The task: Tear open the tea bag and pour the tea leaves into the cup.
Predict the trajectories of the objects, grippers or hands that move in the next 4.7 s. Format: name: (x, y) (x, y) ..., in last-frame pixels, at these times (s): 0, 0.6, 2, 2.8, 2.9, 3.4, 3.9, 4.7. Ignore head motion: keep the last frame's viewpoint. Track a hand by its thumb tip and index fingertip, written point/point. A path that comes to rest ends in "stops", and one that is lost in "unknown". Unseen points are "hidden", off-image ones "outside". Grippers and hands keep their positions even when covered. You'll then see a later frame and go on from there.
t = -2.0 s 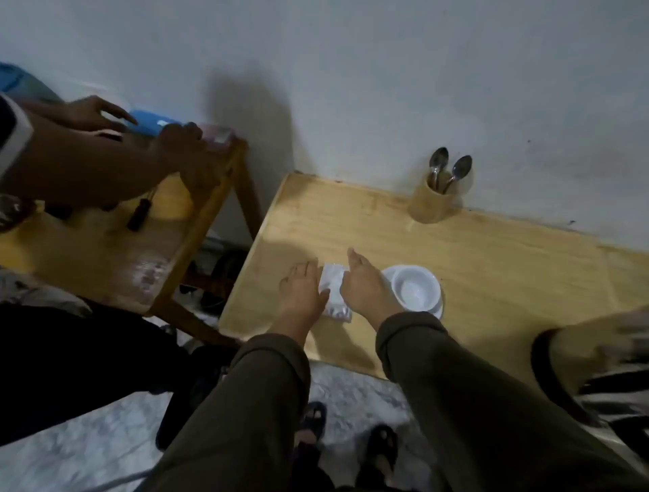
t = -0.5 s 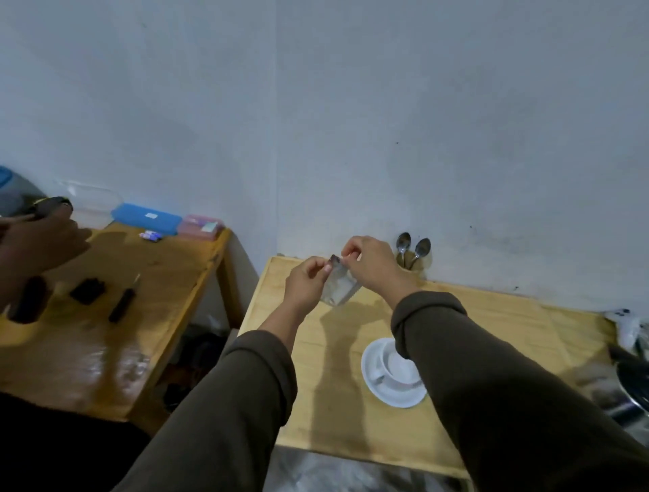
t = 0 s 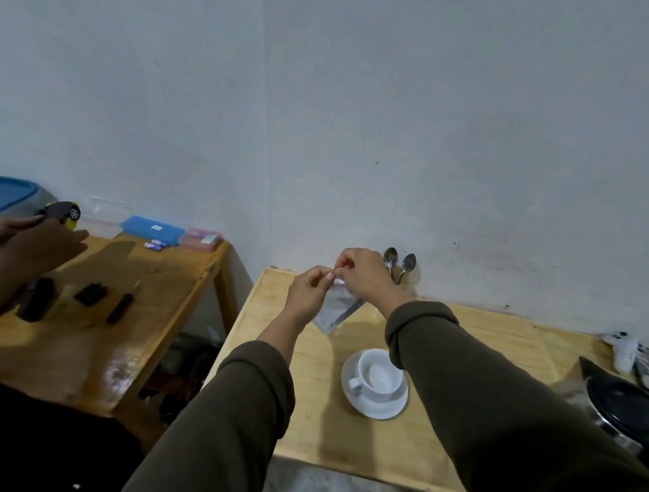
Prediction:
silver foil tea sachet: (336, 306) (361, 318) (364, 314) (393, 369) (395, 377) (390, 389) (389, 377) (383, 356)
left hand: (332, 274)/(340, 280) (356, 282)/(364, 293) (350, 286)/(359, 295) (372, 343)/(379, 351) (373, 354)/(381, 363) (378, 379)/(376, 385) (373, 374)/(372, 378) (354, 358)/(365, 363)
right hand: (339, 269)/(335, 272) (366, 280)/(362, 283) (395, 304)/(396, 301) (406, 344)/(411, 356) (406, 349)/(412, 360) (404, 364)/(408, 378) (407, 361)/(401, 366) (397, 359)/(400, 358)

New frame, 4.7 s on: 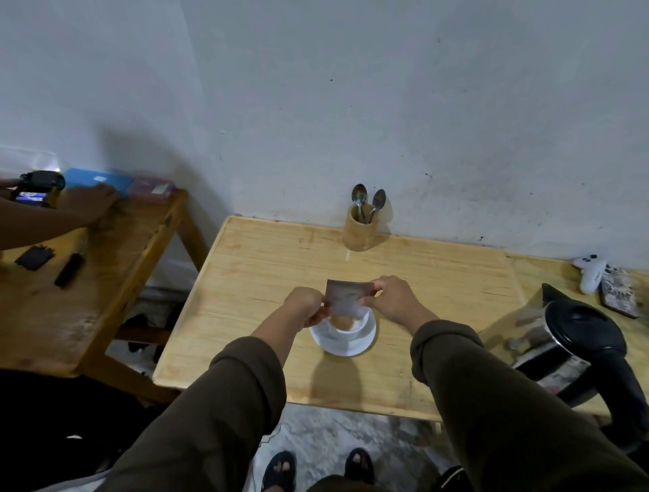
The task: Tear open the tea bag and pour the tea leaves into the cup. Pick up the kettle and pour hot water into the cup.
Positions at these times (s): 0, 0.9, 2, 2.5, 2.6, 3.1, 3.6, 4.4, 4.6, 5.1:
silver foil tea sachet: (347, 298) (349, 298) (346, 292) (344, 299) (342, 301) (312, 300) (276, 335) stops
steel kettle with black handle: (564, 350) (564, 350) (564, 350) (564, 350) (564, 350) (564, 350) (564, 350) (564, 350) (564, 350) (521, 341)
left hand: (317, 302)/(328, 306) (336, 298)/(340, 294) (337, 292)/(340, 289) (318, 287)/(328, 293) (317, 284)/(329, 300) (296, 301)/(299, 298) (263, 348)/(266, 331) (314, 355)/(307, 328) (337, 368)/(326, 336) (358, 371)/(329, 345)
right hand: (361, 300)/(365, 298) (368, 299)/(364, 297) (358, 301)/(361, 298) (362, 302)/(368, 308) (360, 306)/(368, 311) (332, 300)/(320, 303) (279, 350)/(284, 358) (360, 328)/(351, 320) (443, 356)/(434, 335) (599, 421)/(628, 382)

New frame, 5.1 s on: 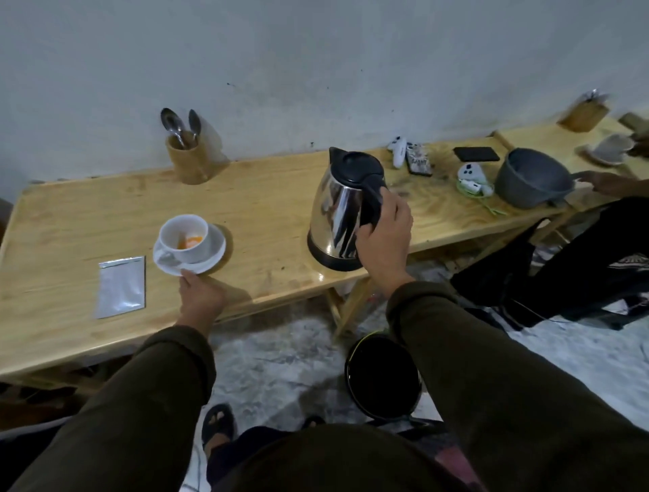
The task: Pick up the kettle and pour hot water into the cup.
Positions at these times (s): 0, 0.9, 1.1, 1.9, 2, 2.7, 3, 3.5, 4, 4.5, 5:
steel kettle with black handle: (347, 210) (283, 224) (278, 226) (267, 212) (266, 212) (264, 209) (264, 208) (262, 209) (286, 224) (355, 204) (352, 207)
left hand: (214, 280)/(182, 270) (209, 297)/(180, 269) (207, 300)/(179, 270) (206, 300)/(182, 271) (207, 301)/(183, 272) (208, 300)/(182, 271) (207, 301)/(182, 270) (206, 301)/(181, 271) (213, 300)/(184, 271) (219, 301)/(186, 276) (220, 303)/(188, 274)
right hand: (370, 226)/(381, 191) (282, 175)/(277, 167) (250, 170)/(246, 162) (213, 151)/(210, 152) (210, 150)/(206, 151) (204, 143)/(202, 144) (206, 144)/(203, 145) (206, 149)/(202, 146) (294, 180)/(290, 169) (386, 214)/(389, 204) (390, 219)/(394, 212)

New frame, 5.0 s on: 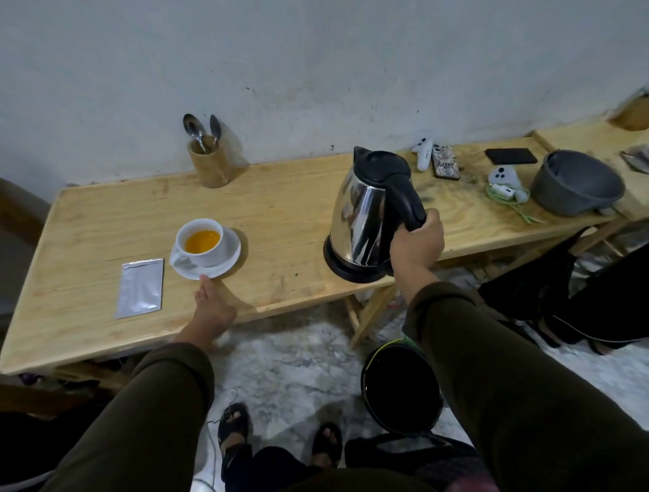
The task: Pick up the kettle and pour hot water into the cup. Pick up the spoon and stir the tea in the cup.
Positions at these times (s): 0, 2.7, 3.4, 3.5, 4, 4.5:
steel kettle with black handle: (369, 213) (352, 208) stops
metal spoon: (202, 145) (199, 143) (197, 107) (194, 103) (205, 229) (201, 237)
left hand: (232, 308)/(203, 278) (185, 275)/(189, 280) (189, 262)/(189, 271) (191, 257)/(189, 266) (179, 248)/(191, 266) (182, 252)/(192, 270)
right hand: (407, 229)/(411, 221) (193, 139)/(202, 144) (192, 102)/(194, 102) (190, 99)/(193, 101) (192, 216)/(190, 214) (190, 236)/(194, 237)

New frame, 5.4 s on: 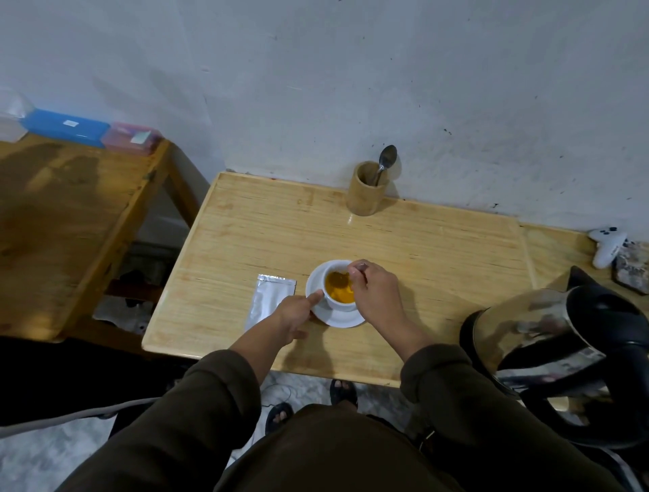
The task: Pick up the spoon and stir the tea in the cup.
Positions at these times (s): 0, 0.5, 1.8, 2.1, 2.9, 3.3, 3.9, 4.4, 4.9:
metal spoon: (352, 273) (352, 274) (349, 276) (356, 274) (348, 276) (351, 273) (346, 273) (360, 316) (363, 331)
right hand: (355, 266)/(349, 270) (358, 267)/(351, 266) (351, 267)/(348, 274) (360, 262)/(352, 262) (349, 266)/(348, 275) (352, 261)/(345, 267) (347, 266)/(341, 266) (348, 320)/(349, 311) (368, 344)/(364, 338)

